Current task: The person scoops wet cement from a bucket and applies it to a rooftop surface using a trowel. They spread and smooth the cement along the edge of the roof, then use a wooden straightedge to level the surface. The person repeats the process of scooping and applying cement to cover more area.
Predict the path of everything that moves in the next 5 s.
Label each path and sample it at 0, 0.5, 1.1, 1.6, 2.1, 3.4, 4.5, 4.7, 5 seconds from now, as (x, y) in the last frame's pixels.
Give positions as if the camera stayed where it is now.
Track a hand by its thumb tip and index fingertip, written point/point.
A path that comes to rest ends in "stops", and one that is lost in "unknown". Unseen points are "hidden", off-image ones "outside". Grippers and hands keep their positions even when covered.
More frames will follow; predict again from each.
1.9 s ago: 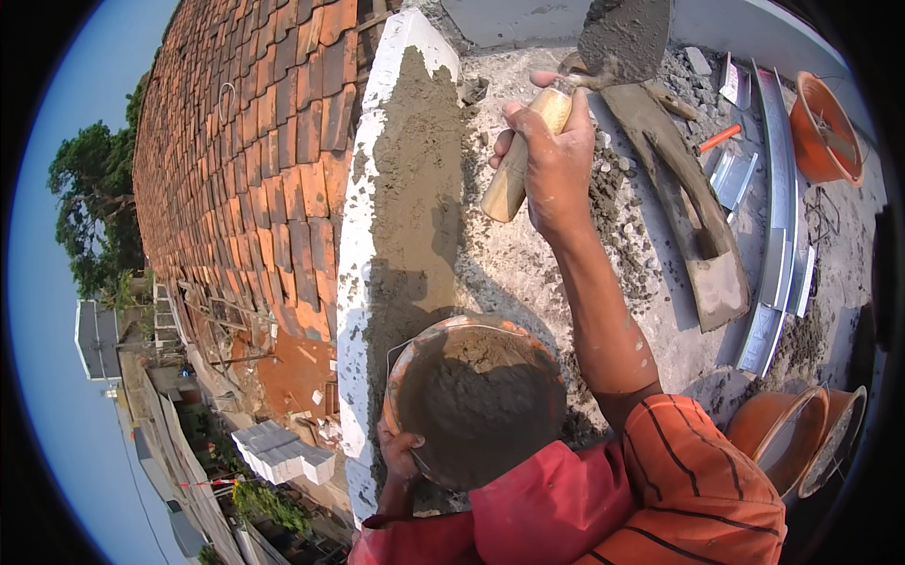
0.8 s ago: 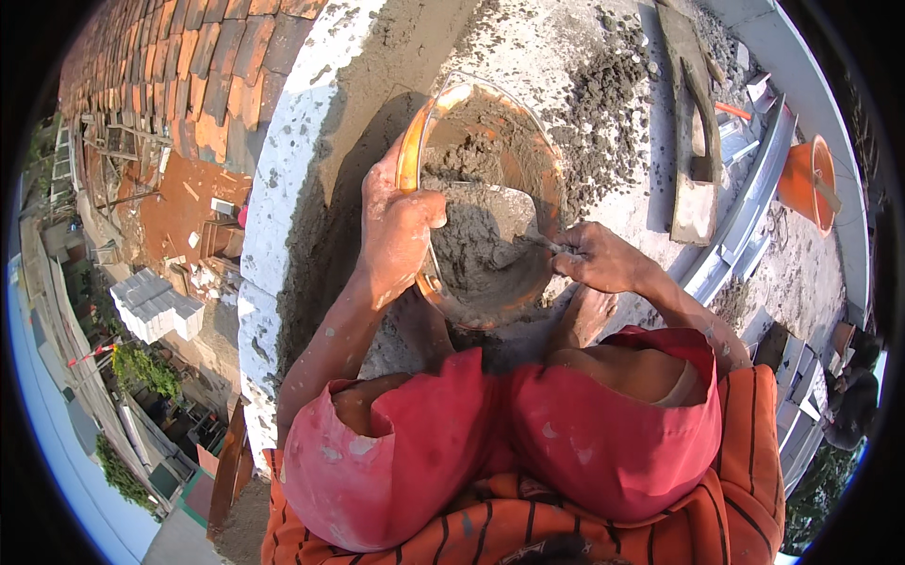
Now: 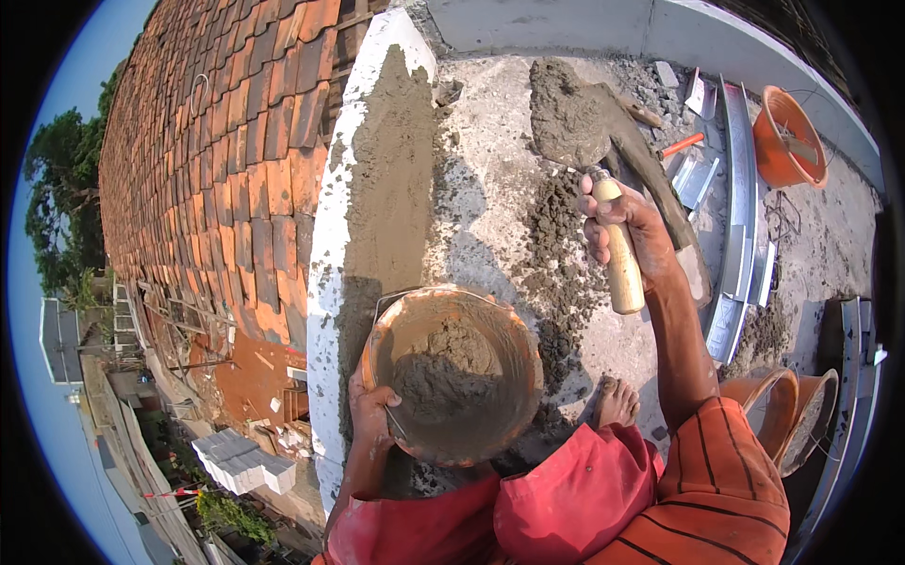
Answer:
orange bucket of wet cement: (452, 376) (456, 373) (469, 375) (461, 393) (464, 375) (450, 380) (460, 372) (458, 364) (451, 370)
wooden-handled steel trowel: (597, 172) (487, 91) (561, 288) (546, 385) (544, 360) (391, 94) (539, 362) (549, 314) (616, 77)
left hand: (395, 396)/(383, 342) (395, 400)/(383, 359) (433, 381)/(426, 316) (462, 387)/(453, 323) (419, 382)/(402, 323) (395, 407)/(381, 358) (415, 381)/(400, 326) (405, 373)/(393, 323) (396, 386)/(386, 337)
right hand: (608, 206)/(586, 186) (468, 109)/(484, 98) (579, 307)/(578, 292) (564, 393)/(574, 380) (566, 380)/(568, 366) (388, 149)/(385, 118) (555, 385)/(548, 367) (580, 347)/(549, 334) (589, 106)/(588, 83)

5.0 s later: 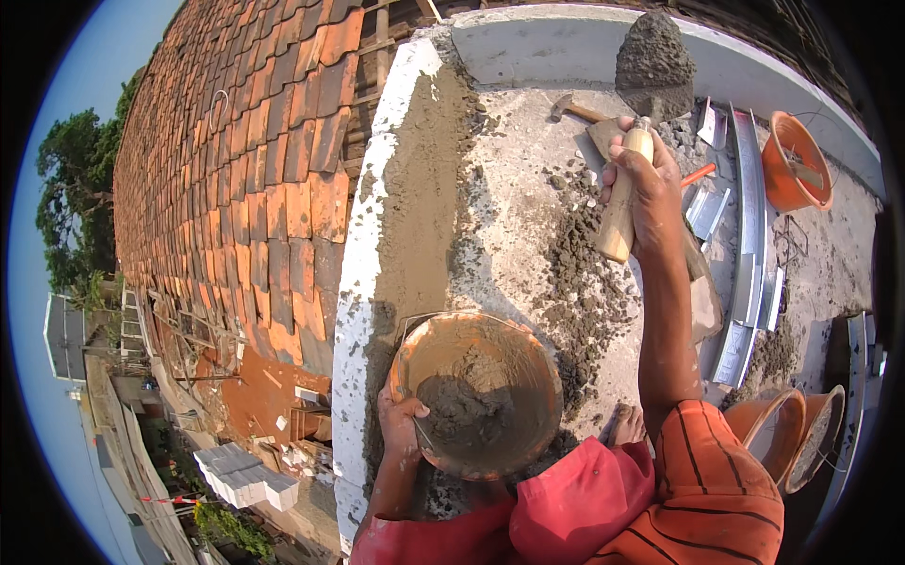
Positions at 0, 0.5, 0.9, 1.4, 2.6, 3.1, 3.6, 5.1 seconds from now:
orange bucket of wet cement: (475, 395) (471, 397) (492, 402) (484, 401) (465, 400) (467, 404) (466, 397) (468, 395)
wooden-handled steel trowel: (642, 121) (435, 160) (599, 309) (570, 387) (454, 137) (473, 126) (456, 179) (456, 99)
left hand: (421, 410)/(413, 362) (419, 422)/(399, 380) (457, 407)/(450, 346) (446, 405)/(435, 347) (407, 429)/(389, 390) (407, 437)/(389, 406) (406, 421)/(392, 386) (408, 422)/(392, 390)
right hand: (618, 150)/(616, 126) (442, 205)/(444, 169) (598, 338)/(610, 319) (566, 417)/(572, 401) (440, 170)/(451, 147) (451, 140)/(457, 142) (438, 208)/(434, 204) (436, 113)/(435, 114)

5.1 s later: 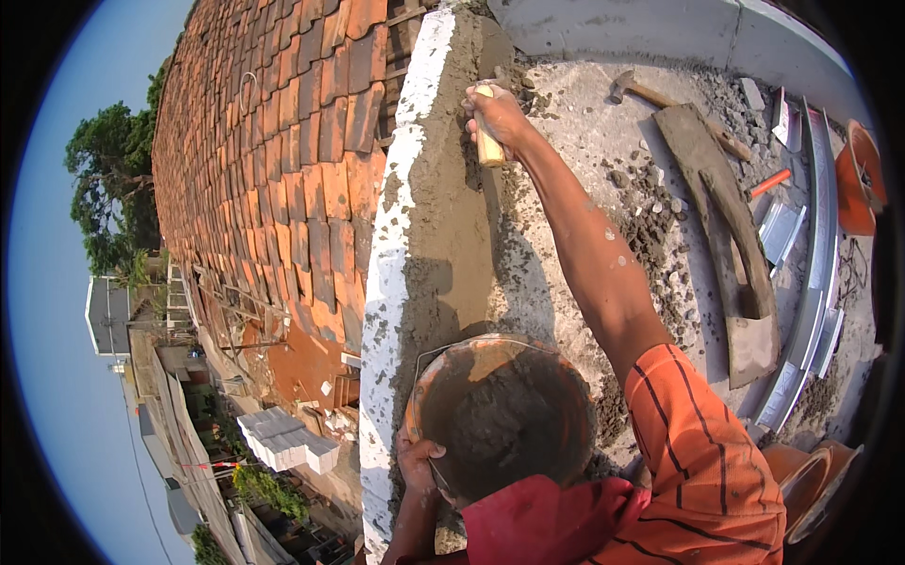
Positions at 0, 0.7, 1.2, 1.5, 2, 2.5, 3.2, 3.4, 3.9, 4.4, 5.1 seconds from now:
orange bucket of wet cement: (501, 421) (501, 420) (517, 425) (520, 440) (686, 389) (765, 382) stops
wooden-handled steel trowel: (488, 85) (662, 84) (613, 385) (787, 390) stops
long wooden straightedge float: (728, 240) (728, 240) (728, 240) (722, 242) (801, 139) (683, 45) (459, 356) (478, 244) (471, 282) (478, 240) (505, 202)
left hand: (435, 447)/(421, 411) (440, 442)/(423, 403) (455, 434)/(450, 380) (460, 459)/(458, 397) (624, 416)/(632, 352) (530, 383)/(496, 302) (374, 207)/(372, 199) (387, 214)/(379, 210) (383, 224)/(376, 220) (385, 227)/(375, 222) (387, 221)/(383, 223)
right hand: (468, 96)/(467, 96) (579, 91)/(608, 76) (639, 435)/(621, 410) (723, 258)/(738, 213) (815, 142)/(808, 93) unknown

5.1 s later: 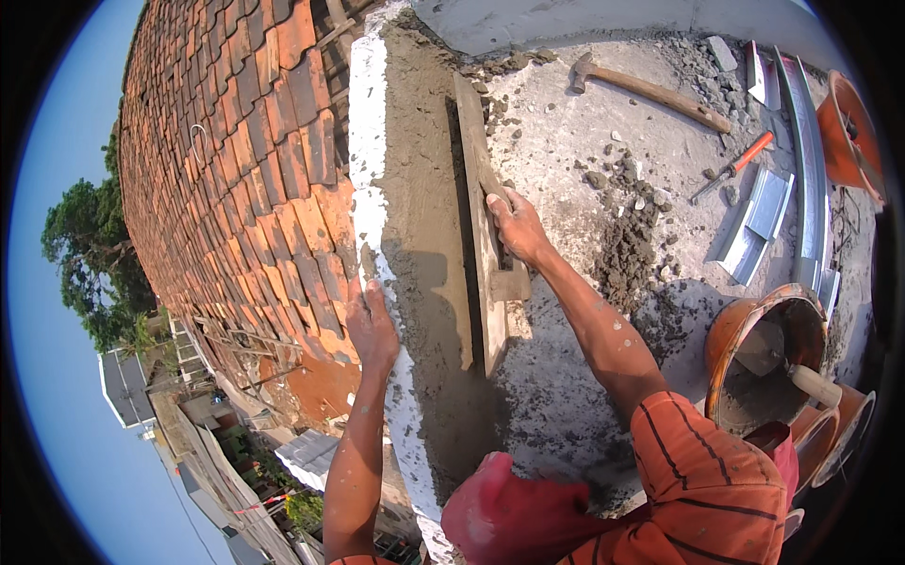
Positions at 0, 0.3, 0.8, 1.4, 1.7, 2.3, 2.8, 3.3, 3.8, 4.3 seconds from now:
long wooden straightedge float: (484, 219) (463, 209) (427, 171) (480, 179) (473, 221) (424, 176) (441, 213) (470, 185) (462, 195) (453, 402)
left hand: (373, 284)/(369, 278) (374, 283)/(370, 276) (376, 284)/(367, 279) (372, 286)/(365, 280) (376, 284)/(364, 282) (374, 281)/(361, 277) (376, 287)/(362, 282) (374, 286)/(362, 280) (376, 277)/(360, 270) (353, 271)/(363, 257)
right hand: (490, 201)/(498, 199) (464, 191)/(481, 183) (422, 145)/(440, 127) (491, 148)/(488, 147) (480, 192)/(489, 188) (419, 139)/(438, 125) (434, 175)/(452, 161) (472, 152)/(476, 153) (462, 163)/(467, 158) (453, 374)/(471, 332)

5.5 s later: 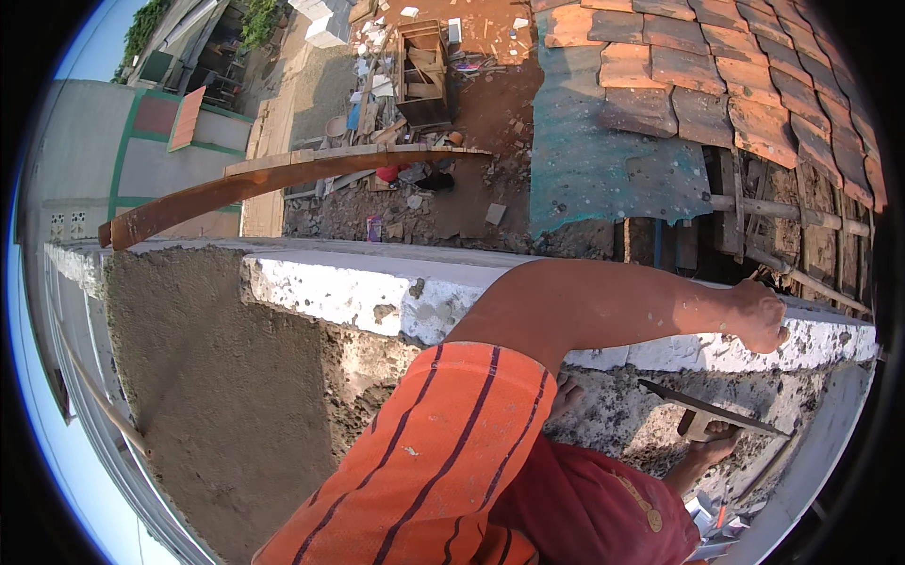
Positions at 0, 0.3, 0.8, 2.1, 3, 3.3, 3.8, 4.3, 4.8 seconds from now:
long wooden straightedge float: (711, 415) (729, 401) (712, 396) (772, 404) (767, 425) (744, 443) (793, 528) (706, 550) (698, 559)
left hand: (776, 335)/(753, 327) (772, 342)/(754, 337) (776, 325)/(759, 299) (765, 305)/(752, 286) (763, 306)/(746, 287) (767, 326)/(754, 292) (768, 317)/(769, 281) (723, 491)/(739, 472) (662, 533)/(677, 525)
right hand: (741, 427)/(738, 416) (746, 402)/(739, 392) (731, 404)/(722, 398) (784, 406)/(778, 396) (782, 431)/(774, 422) (764, 457)/(765, 437) unknown

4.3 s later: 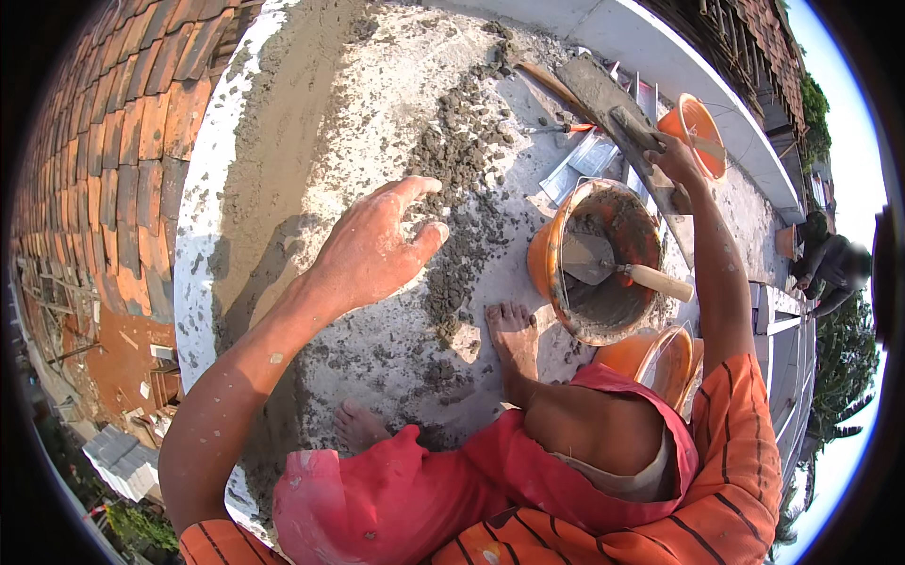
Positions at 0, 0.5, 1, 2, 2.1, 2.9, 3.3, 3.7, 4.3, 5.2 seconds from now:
orange bucket of wet cement: (597, 263) (611, 264) (555, 209) (411, 216) (410, 216) (387, 220) (383, 226) (382, 227) (379, 236) (348, 340)
wooden-handled steel trowel: (622, 270) (632, 264) (582, 220) (444, 211) (457, 195) (527, 55) (534, 52) (527, 82) (496, 131) (474, 84)
long wooden straightedge float: (633, 141) (645, 155) stops
wooden-handled hammer: (549, 85) (549, 85) (580, 88) stops
left hand: (438, 231)/(429, 190) (573, 252)/(574, 217) (496, 236)/(493, 177) (352, 250)/(326, 188) (348, 251)/(323, 189) (321, 260)/(286, 212) (317, 273)/(287, 217) (311, 263)/(281, 211) (309, 284)/(283, 225) (295, 412)/(253, 347)
right hand: (652, 157)/(655, 135) (640, 293)/(645, 277) (611, 108)/(610, 96) (456, 223)/(443, 202) (468, 207)/(452, 187) (523, 72)/(529, 71) (533, 68)/(540, 71) (526, 101)/(533, 100) (498, 130)/(501, 148) (487, 111)/(488, 103)

